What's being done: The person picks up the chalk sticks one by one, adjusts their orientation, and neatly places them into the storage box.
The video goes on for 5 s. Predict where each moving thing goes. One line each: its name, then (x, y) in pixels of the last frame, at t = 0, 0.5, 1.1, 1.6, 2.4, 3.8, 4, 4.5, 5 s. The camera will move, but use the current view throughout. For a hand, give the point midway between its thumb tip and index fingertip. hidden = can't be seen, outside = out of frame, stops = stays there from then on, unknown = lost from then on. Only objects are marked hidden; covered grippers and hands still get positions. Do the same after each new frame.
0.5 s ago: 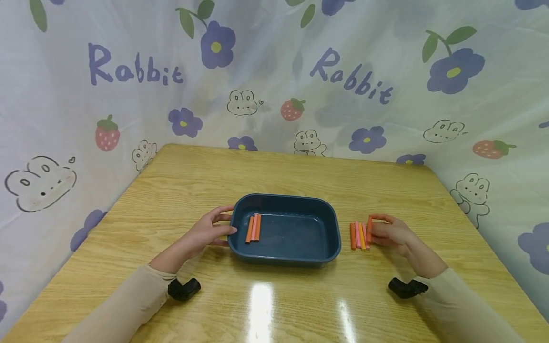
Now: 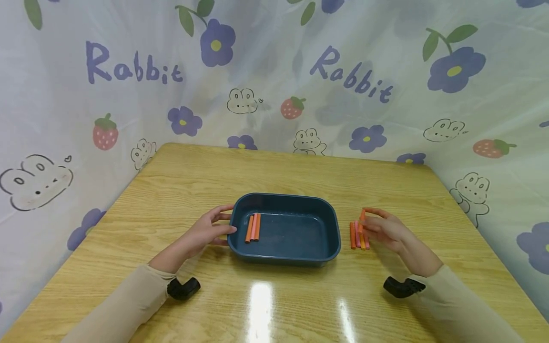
orange chalk stick: (362, 221) (354, 214) (338, 207) (320, 206) (292, 206) (264, 222) (264, 225) stops
right hand: (356, 215) (348, 208) (334, 200) (316, 199) (285, 199) (253, 223) (253, 226) (253, 226) (256, 212)

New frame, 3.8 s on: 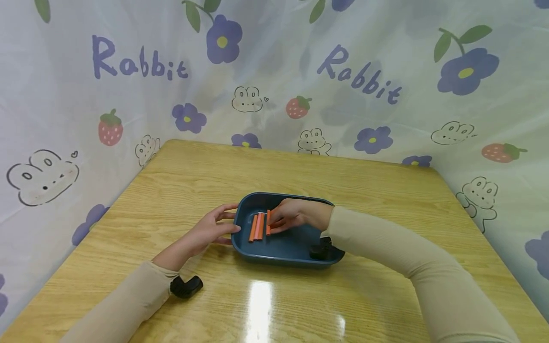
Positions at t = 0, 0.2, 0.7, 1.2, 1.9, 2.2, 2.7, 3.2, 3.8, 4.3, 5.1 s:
right hand: (257, 223) (257, 226) (257, 226) (260, 212) (278, 204) (295, 205) (322, 207) (342, 215) (362, 223) (363, 231) (362, 231)

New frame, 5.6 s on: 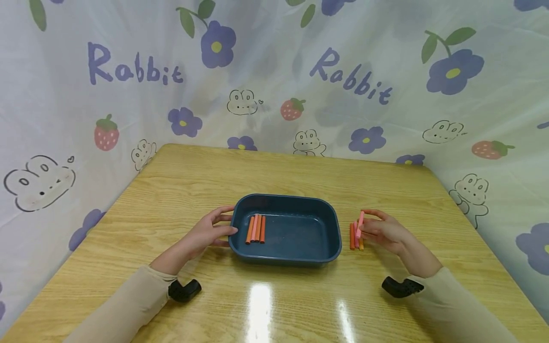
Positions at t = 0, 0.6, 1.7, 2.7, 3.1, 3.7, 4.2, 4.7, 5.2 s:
salmon pink chalk stick: (360, 224) (347, 214) (312, 197) (278, 208) (272, 216) (267, 225) stops
right hand: (354, 218) (342, 208) (306, 193) (266, 208) (260, 217) (258, 225) (260, 219) (264, 207) (295, 205)

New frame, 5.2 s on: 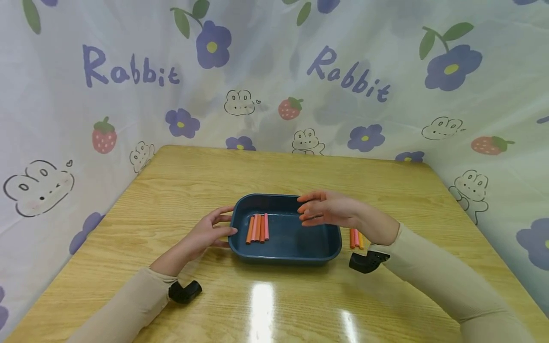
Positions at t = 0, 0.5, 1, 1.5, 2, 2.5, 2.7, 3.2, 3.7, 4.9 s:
yellow chalk stick: (361, 241) (361, 241) (361, 241) (361, 241) (360, 235) (362, 236) (361, 234) (355, 223) (343, 212) (301, 205)
right hand: (293, 206) (322, 208) (343, 216) (356, 218) (352, 230) (352, 234) (353, 229) (351, 217) (338, 208) (295, 199)

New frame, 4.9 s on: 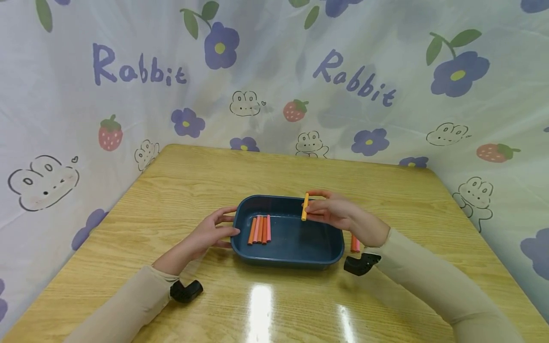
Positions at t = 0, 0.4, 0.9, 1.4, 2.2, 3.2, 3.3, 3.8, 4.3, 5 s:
yellow chalk stick: (305, 207) (293, 208) (279, 213) (277, 227) stops
right hand: (299, 201) (286, 204) (269, 213) (266, 228) (264, 214) (307, 208) (316, 209) (343, 218) (352, 228) (349, 236)

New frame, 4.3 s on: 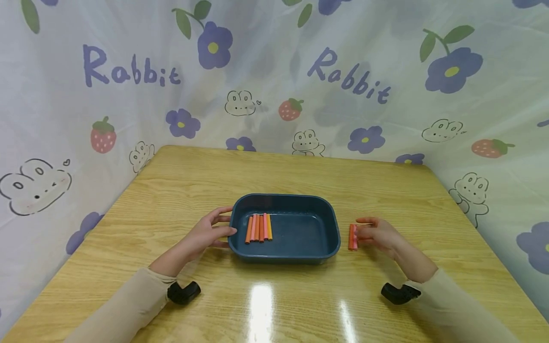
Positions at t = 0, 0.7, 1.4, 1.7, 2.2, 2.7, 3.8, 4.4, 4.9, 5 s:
pink chalk stick: (355, 237) (355, 237) (357, 230) (354, 224) (346, 215) (330, 208) (296, 200) (278, 208) (273, 220) (274, 223)
right hand: (348, 226) (346, 234) (350, 225) (347, 219) (340, 211) (325, 204) (289, 197) (270, 208) (263, 223) (264, 226)

